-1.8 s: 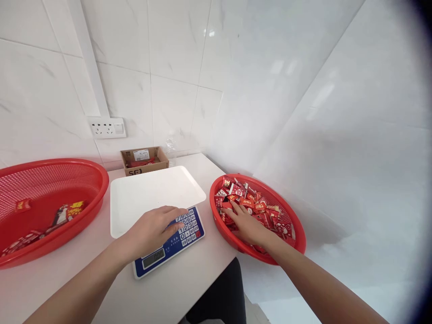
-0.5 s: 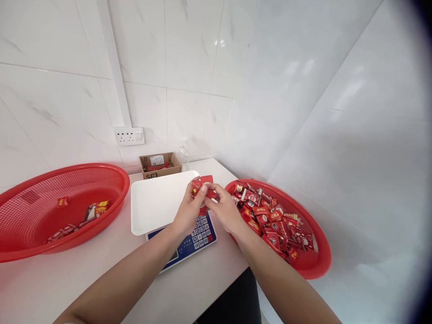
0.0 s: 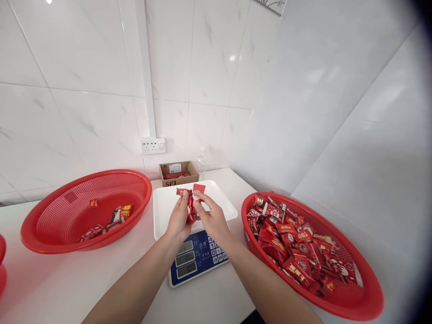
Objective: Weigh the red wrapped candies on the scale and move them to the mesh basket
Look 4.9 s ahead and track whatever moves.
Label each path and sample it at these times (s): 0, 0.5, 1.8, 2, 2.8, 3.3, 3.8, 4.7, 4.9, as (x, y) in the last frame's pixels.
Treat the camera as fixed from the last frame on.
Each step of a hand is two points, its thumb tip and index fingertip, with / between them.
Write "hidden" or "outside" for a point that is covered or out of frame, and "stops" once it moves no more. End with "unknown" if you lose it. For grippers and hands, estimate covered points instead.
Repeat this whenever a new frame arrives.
large red candy packet with yellow print: (188, 204) (175, 199) (181, 213) (177, 211) (176, 209) (181, 208) (192, 205) (194, 202) (198, 203)
red candy packet with white round emblem: hidden hidden (172, 232) (169, 229) (168, 224) (172, 224) (181, 228) stops
left hand: (187, 187)/(194, 195) (172, 185)/(180, 191) (185, 198)/(189, 204) (180, 194)/(185, 200) (176, 190)/(183, 199) (182, 195)/(186, 200) (193, 208)/(191, 194) (190, 206)/(188, 205) (192, 208)/(193, 205)
right hand: (194, 202)/(192, 193) (199, 194)/(203, 195) (206, 196)/(206, 205) (205, 198)/(205, 207) (202, 203)/(201, 205) (196, 206)/(194, 201) (195, 210)/(192, 201) (191, 213)/(189, 206) (193, 210)/(191, 206)

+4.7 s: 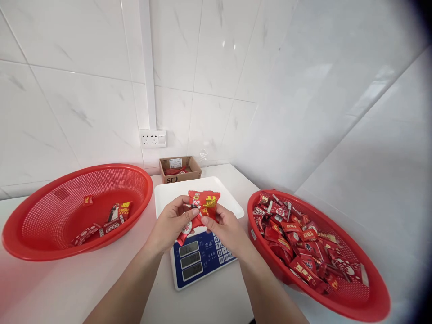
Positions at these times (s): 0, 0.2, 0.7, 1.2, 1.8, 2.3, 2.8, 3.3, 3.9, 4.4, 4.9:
large red candy packet with yellow print: (205, 203) (209, 204) (212, 202) (213, 204) (210, 205) (217, 203) (213, 197) (210, 199) (206, 203) (212, 208) (213, 215)
red candy packet with white round emblem: (187, 230) (189, 232) (190, 235) (191, 237) (191, 237) (192, 241) (192, 237) (192, 237) (192, 238) (192, 243) (193, 247)
left hand: (202, 208)/(197, 206) (204, 211)/(202, 206) (209, 216)/(204, 218) (212, 219)/(201, 223) (207, 213)/(199, 223) (212, 221)/(207, 229) (209, 216)/(209, 223) (205, 209)/(208, 225) (207, 213)/(209, 218) (207, 215)/(207, 226) (212, 223)/(216, 224)
right hand: (201, 215)/(198, 207) (204, 212)/(199, 207) (206, 211)/(201, 207) (205, 213)/(199, 213) (205, 212)/(199, 209) (211, 206)/(203, 205) (210, 208)/(203, 219) (211, 211)/(201, 221) (207, 215)/(203, 228) (207, 213)/(195, 214) (210, 214)/(201, 215)

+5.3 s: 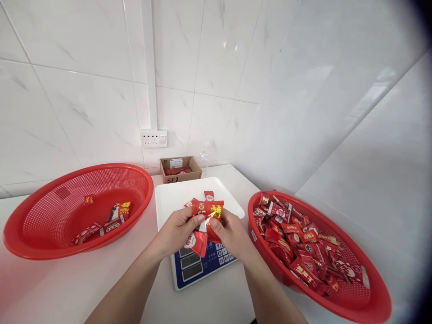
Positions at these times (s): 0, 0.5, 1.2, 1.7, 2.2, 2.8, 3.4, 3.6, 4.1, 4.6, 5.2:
large red candy packet with yellow print: (208, 215) (214, 214) (223, 202) (220, 201) (220, 201) (220, 201) (223, 201) (225, 201) (220, 201) stops
red candy packet with white round emblem: (194, 242) (195, 248) (189, 222) (200, 221) (209, 216) (203, 207) (204, 208) (203, 208) (199, 213) (199, 217) (204, 216)
left hand: (207, 215)/(210, 223) (214, 225)/(211, 224) (191, 198)/(190, 200) (199, 204)/(198, 205) (207, 210)/(205, 224) (196, 217)/(203, 214) (201, 224)/(205, 214) (202, 227)/(206, 215) (199, 219)/(202, 207) (201, 221)/(200, 205) (198, 217)/(193, 198)
right hand: (208, 214)/(201, 214) (214, 206)/(207, 210) (224, 198)/(233, 188) (201, 218)/(202, 226) (206, 214)/(205, 230) (211, 209)/(210, 208) (216, 208)/(214, 202) (208, 207)/(203, 201) (204, 219)/(201, 208) (208, 220)/(203, 209) (208, 221)/(201, 219)

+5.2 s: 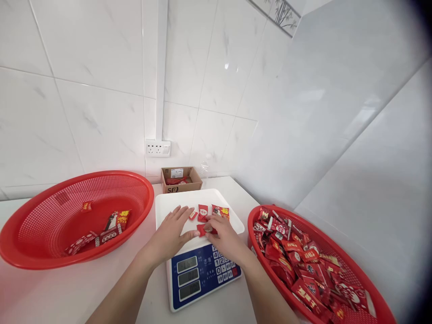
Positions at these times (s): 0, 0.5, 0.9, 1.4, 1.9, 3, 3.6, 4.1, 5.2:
large red candy packet with yellow print: (220, 213) (220, 213) (220, 213) (210, 208) (216, 211) (219, 214) stops
small red candy with pale label: (193, 215) (186, 215) (198, 226) hidden hidden (196, 223) (196, 223) (196, 223) hidden
left hand: (198, 230)/(194, 209) (189, 211)/(187, 197) (191, 214)/(189, 199) (192, 216)/(193, 205) (193, 232)/(197, 230) (188, 212)/(187, 207) (194, 217)/(192, 213) (195, 219)/(193, 215) (199, 238)/(202, 228)
right hand: (207, 234)/(201, 232) (183, 231)/(181, 220) (208, 236)/(207, 221) (203, 223)/(200, 213) (203, 232)/(198, 226) (291, 272)/(283, 256) (288, 277)/(285, 265) (312, 277)/(299, 267) (208, 228)/(200, 220)

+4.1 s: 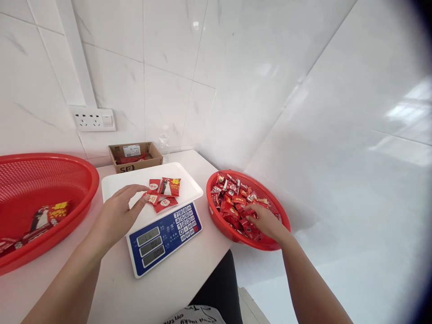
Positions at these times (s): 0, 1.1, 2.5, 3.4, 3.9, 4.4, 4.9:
left hand: (147, 194)/(148, 191) (157, 212)/(161, 201) (148, 209)/(159, 211) (139, 203)/(148, 204) (152, 209)/(157, 200) (146, 205)/(153, 195) (149, 209)/(156, 202)
right hand: (249, 216)/(242, 212) (167, 200)/(158, 194) (176, 202)/(173, 193) (161, 207)/(156, 203) (168, 202)/(167, 190) (169, 199)/(166, 192) (175, 197)/(173, 190)

